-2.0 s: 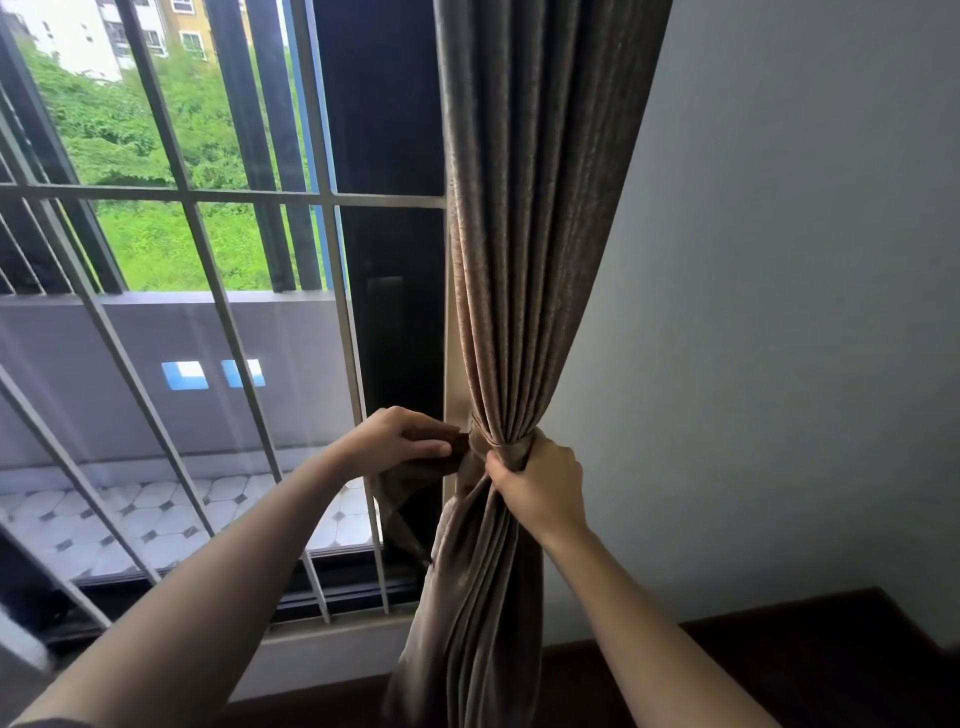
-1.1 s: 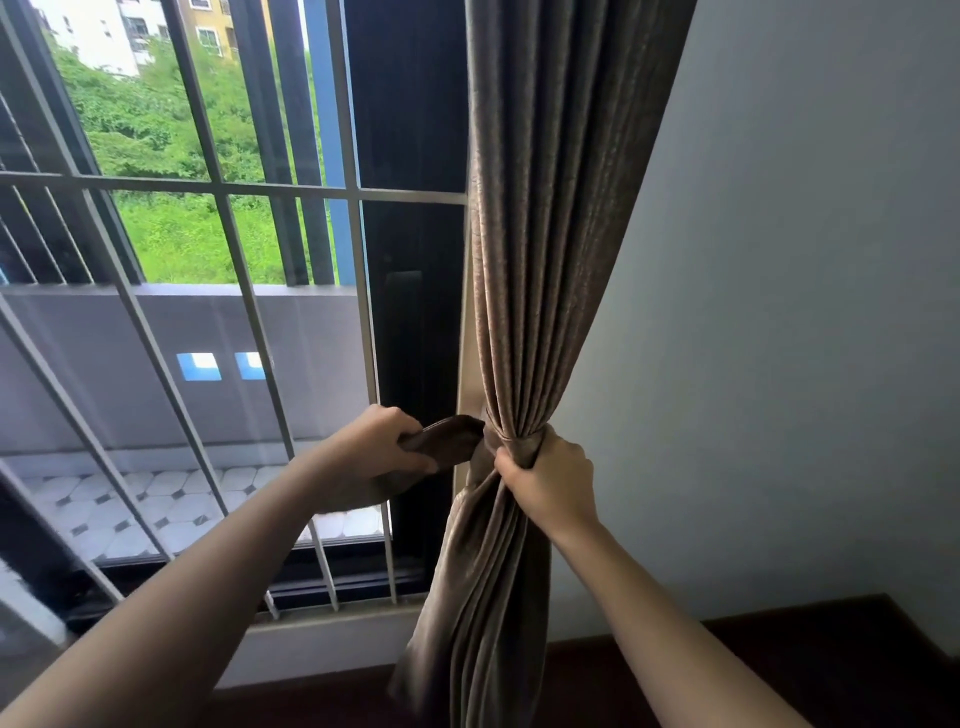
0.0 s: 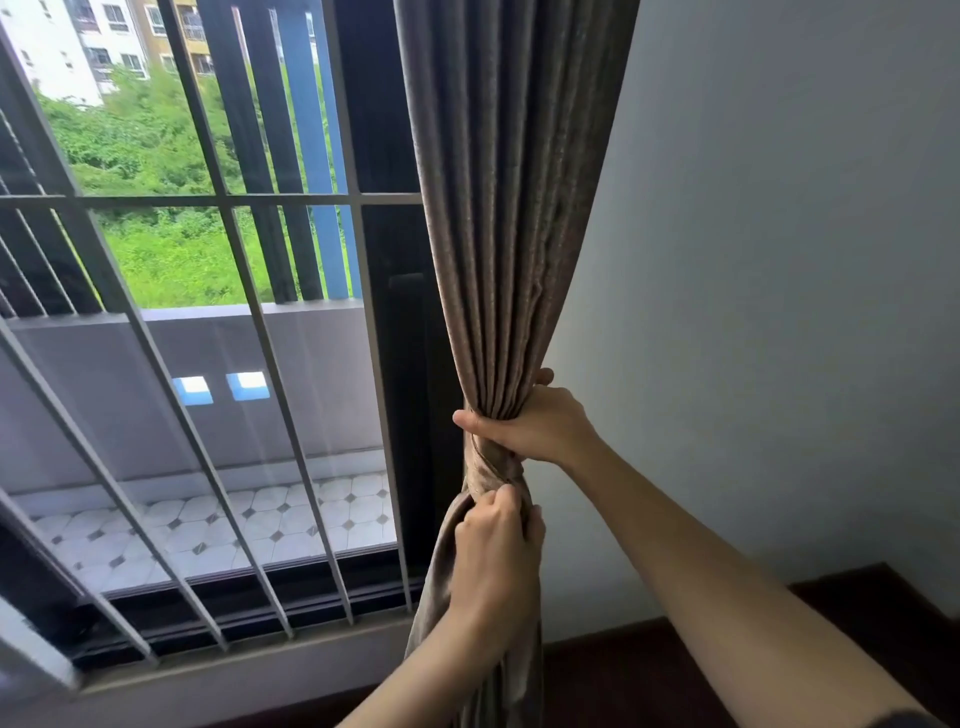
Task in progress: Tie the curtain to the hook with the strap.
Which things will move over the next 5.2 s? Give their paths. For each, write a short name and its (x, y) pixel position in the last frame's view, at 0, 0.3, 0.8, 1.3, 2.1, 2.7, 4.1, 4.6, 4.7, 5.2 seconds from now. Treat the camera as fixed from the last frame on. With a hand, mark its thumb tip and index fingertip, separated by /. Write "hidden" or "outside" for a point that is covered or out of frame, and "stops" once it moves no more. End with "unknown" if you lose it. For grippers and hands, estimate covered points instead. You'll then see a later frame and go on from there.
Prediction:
brown pleated curtain: (501, 353) (504, 358) (498, 383) (495, 379) (478, 362) (460, 350) (475, 358) (479, 363) (481, 363) (492, 371)
brown fabric tieback strap: (492, 473) (495, 465) (491, 471) (500, 481) (502, 475) (494, 464) (503, 458) (503, 459) (505, 458) (512, 452)
left hand: (531, 494)/(520, 516) (554, 503)/(542, 522) (538, 501)/(532, 511) (510, 529)/(522, 510) (489, 425)/(476, 433) (468, 421)/(450, 433) (490, 425)/(476, 439) (494, 425)/(482, 436) (494, 425)/(482, 437) (504, 422)/(489, 421)
right hand: (455, 415)/(492, 416) (521, 455)/(511, 452) (550, 500)/(510, 467) (529, 477)/(513, 458) (518, 463)/(524, 466) (559, 447)/(566, 453) (552, 400)/(545, 386) (548, 404)/(546, 390) (546, 404)/(543, 392) (540, 419)/(555, 408)

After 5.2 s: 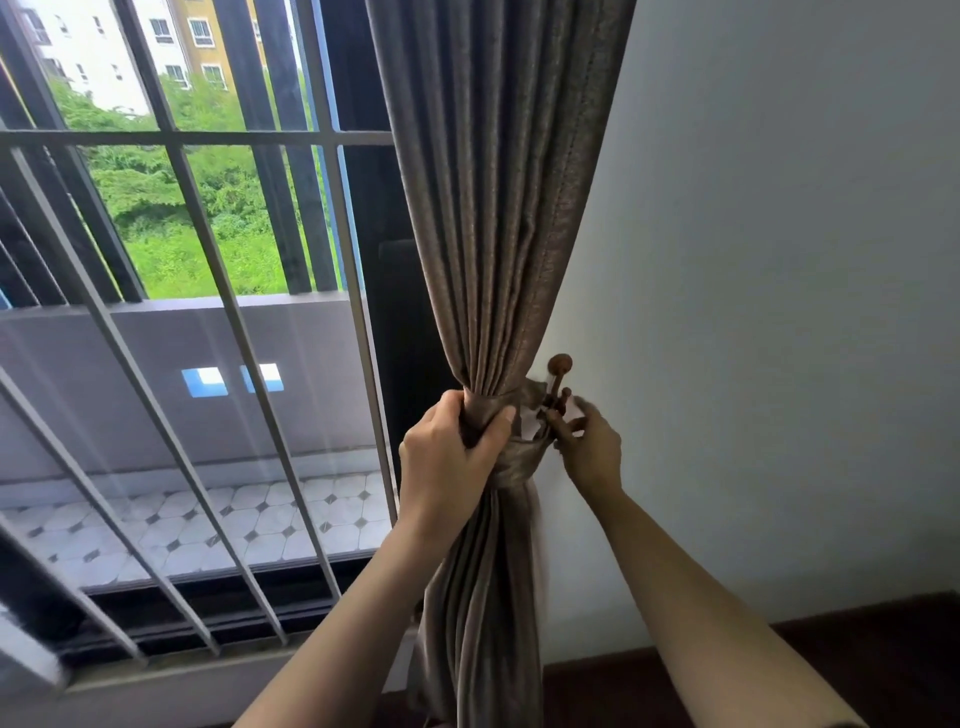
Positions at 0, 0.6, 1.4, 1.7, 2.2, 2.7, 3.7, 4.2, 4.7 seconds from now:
brown pleated curtain: (492, 353) (516, 363) (522, 361) (524, 353) (506, 355) (506, 361) (519, 376) (515, 369) (525, 374)
left hand: (506, 415)/(488, 414) (475, 528)/(468, 536) (444, 467)/(465, 443) (444, 401)/(490, 375) (435, 399)/(463, 413) (473, 470)/(470, 446) (474, 556)/(475, 519) (428, 524)/(417, 540) (503, 539)/(479, 489)
right hand: (555, 415)/(573, 404) (505, 527)/(528, 492) (596, 478)/(596, 436) (583, 413)/(553, 362) (580, 437)/(537, 418) (535, 472)/(536, 437) (533, 543)/(551, 492) (546, 523)/(552, 468) (536, 540)/(556, 512)

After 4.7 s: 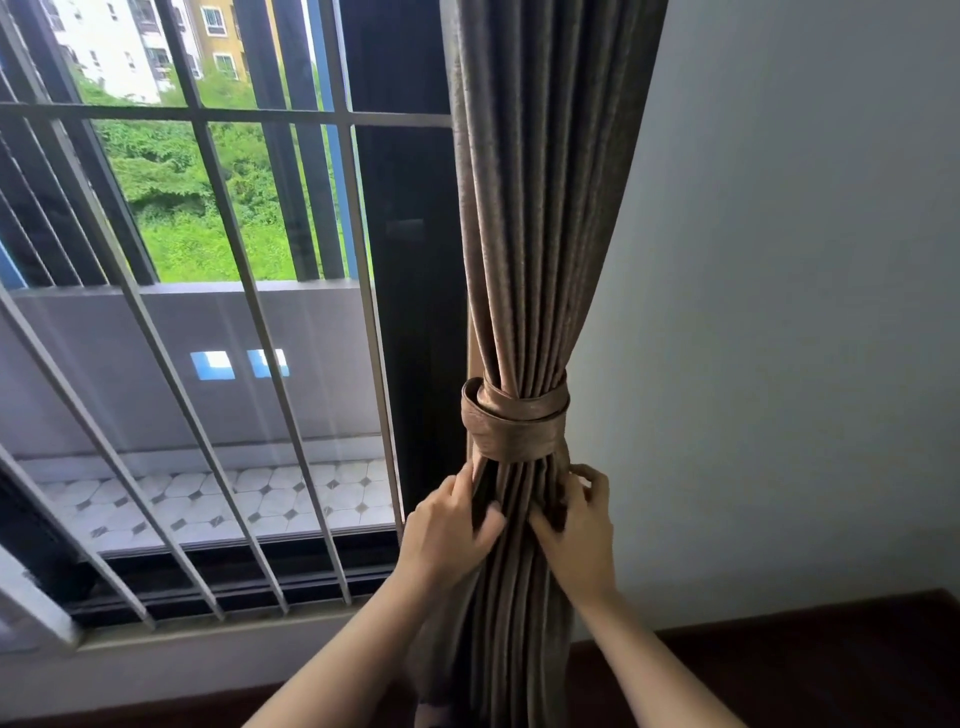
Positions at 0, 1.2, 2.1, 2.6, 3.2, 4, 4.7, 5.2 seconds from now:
left hand: (497, 501)/(476, 457) (460, 511)/(450, 512) (481, 495)/(467, 506) (471, 486)/(457, 505) (475, 492)/(463, 507) (506, 513)/(482, 504) (476, 521)/(477, 506) (478, 515)/(479, 492)
right hand: (529, 504)/(548, 480) (508, 502)/(525, 490) (548, 484)/(547, 476) (557, 474)/(532, 490) (562, 477)/(555, 474) (553, 510)/(550, 499) (551, 522)/(565, 503) (526, 510)/(535, 493)

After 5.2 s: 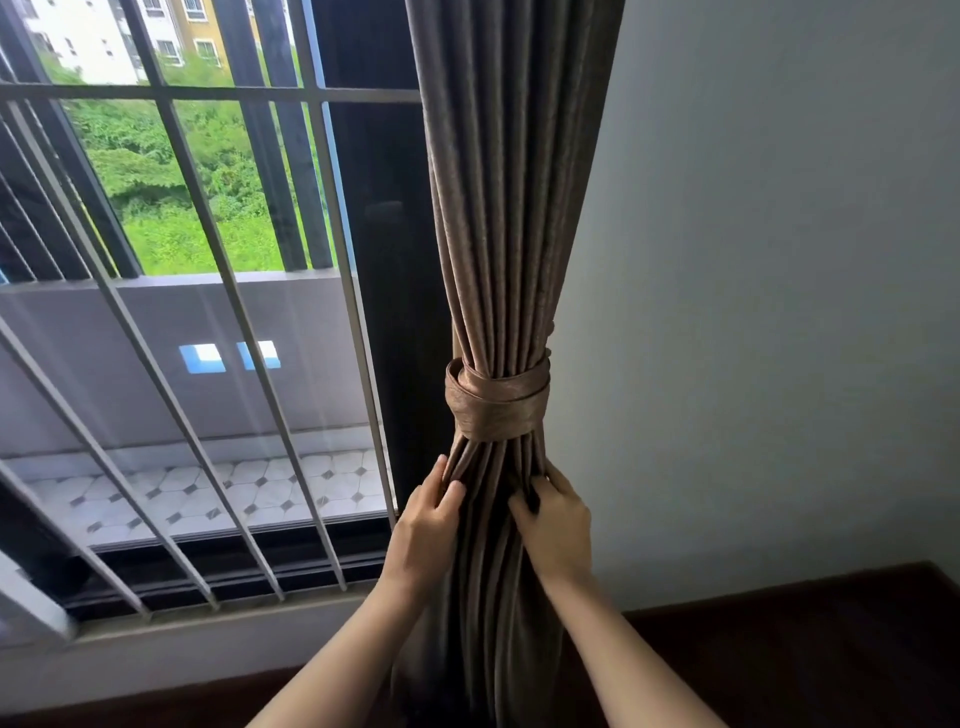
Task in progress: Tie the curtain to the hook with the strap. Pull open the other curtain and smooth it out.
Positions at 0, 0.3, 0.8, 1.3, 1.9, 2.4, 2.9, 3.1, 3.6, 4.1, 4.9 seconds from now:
brown pleated curtain: (502, 338) (497, 338) (504, 338) (507, 312) hidden hidden hidden hidden hidden hidden hidden
left hand: (466, 499)/(467, 477) (432, 537)/(433, 527) (425, 554)/(438, 556) (240, 423)/(243, 395) outside unknown
right hand: (513, 493)/(523, 477) (497, 504)/(511, 486) (501, 517)/(533, 475) (269, 456)/(282, 410) outside outside unknown

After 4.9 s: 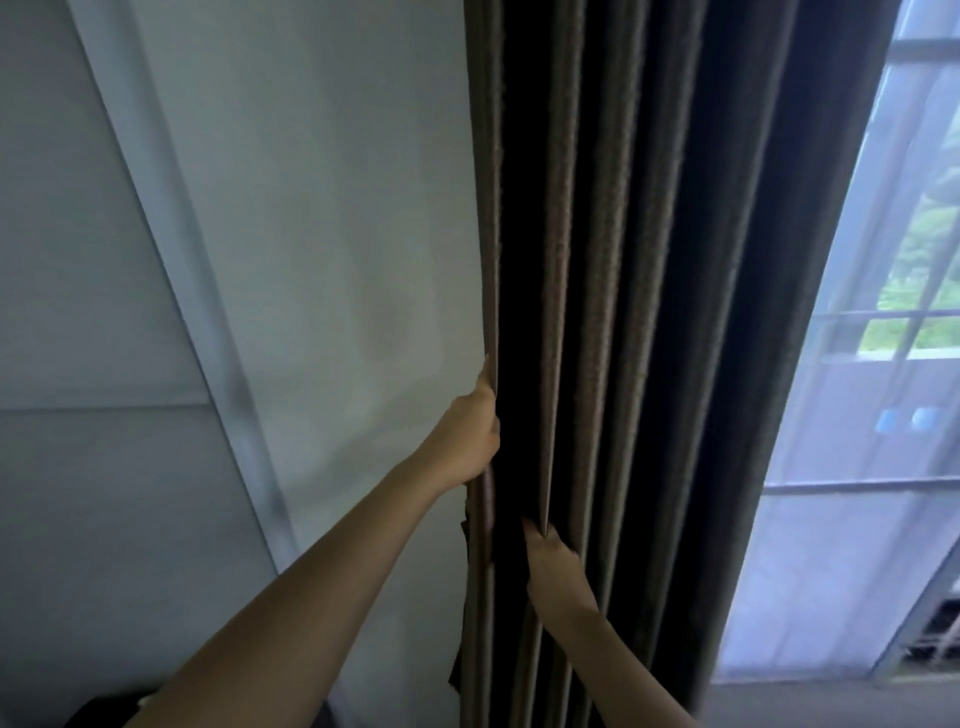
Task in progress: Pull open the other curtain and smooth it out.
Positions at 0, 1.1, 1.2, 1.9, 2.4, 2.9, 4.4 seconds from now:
left hand: (495, 417)/(500, 348) (516, 407)/(516, 360) (524, 408)/(525, 357) (552, 414)/(540, 395) (541, 416)/(538, 405) (558, 414)/(546, 396) (572, 428)/(560, 415)
right hand: (538, 562)/(517, 509) (559, 482)/(570, 427) (549, 526)/(551, 471) (553, 526)/(555, 481) (560, 517)/(554, 460) (578, 481)/(582, 430) (688, 449)/(683, 399)

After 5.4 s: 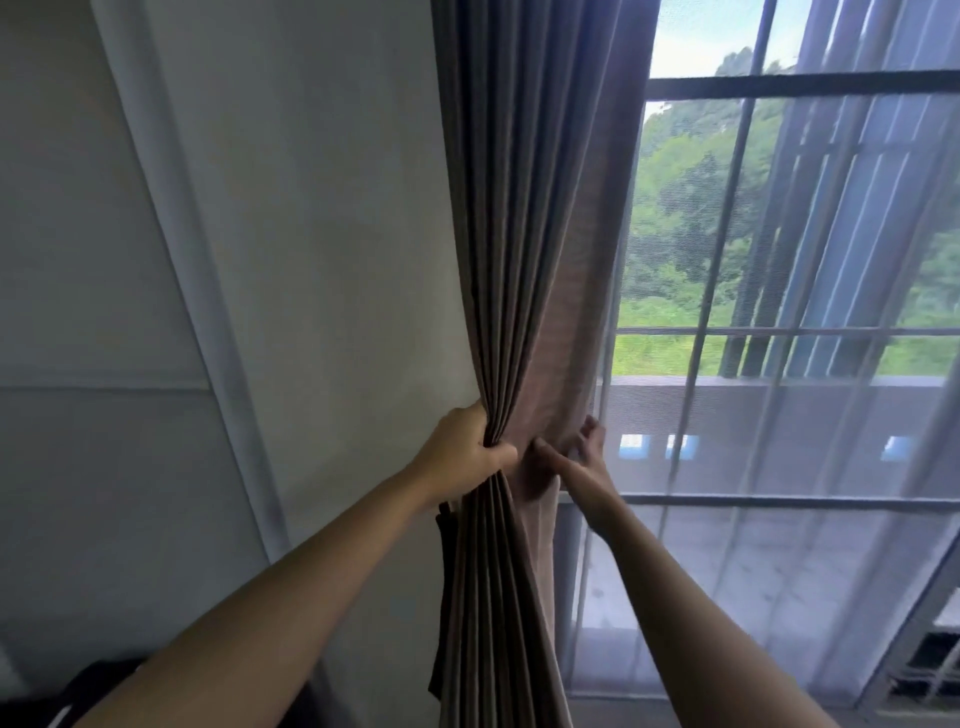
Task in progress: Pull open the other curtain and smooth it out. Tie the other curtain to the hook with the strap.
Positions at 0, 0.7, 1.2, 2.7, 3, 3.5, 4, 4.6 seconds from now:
brown pleated curtain: (533, 368) (495, 383) (487, 392) (542, 377) (542, 379) (506, 374) (428, 376) (373, 367)
left hand: (509, 448)/(506, 434) (468, 441)/(481, 419) (461, 432)/(468, 390) (571, 417)/(526, 372) (577, 431)/(522, 380) (522, 404)/(497, 381) (447, 380)/(423, 385) (394, 377)/(377, 382)
right hand: (529, 445)/(554, 421) (496, 446)/(499, 429) (505, 450)/(502, 440) (485, 504)/(509, 462) (490, 515)/(519, 450) (457, 517)/(467, 472) (492, 480)/(483, 488) (427, 554)/(434, 546)

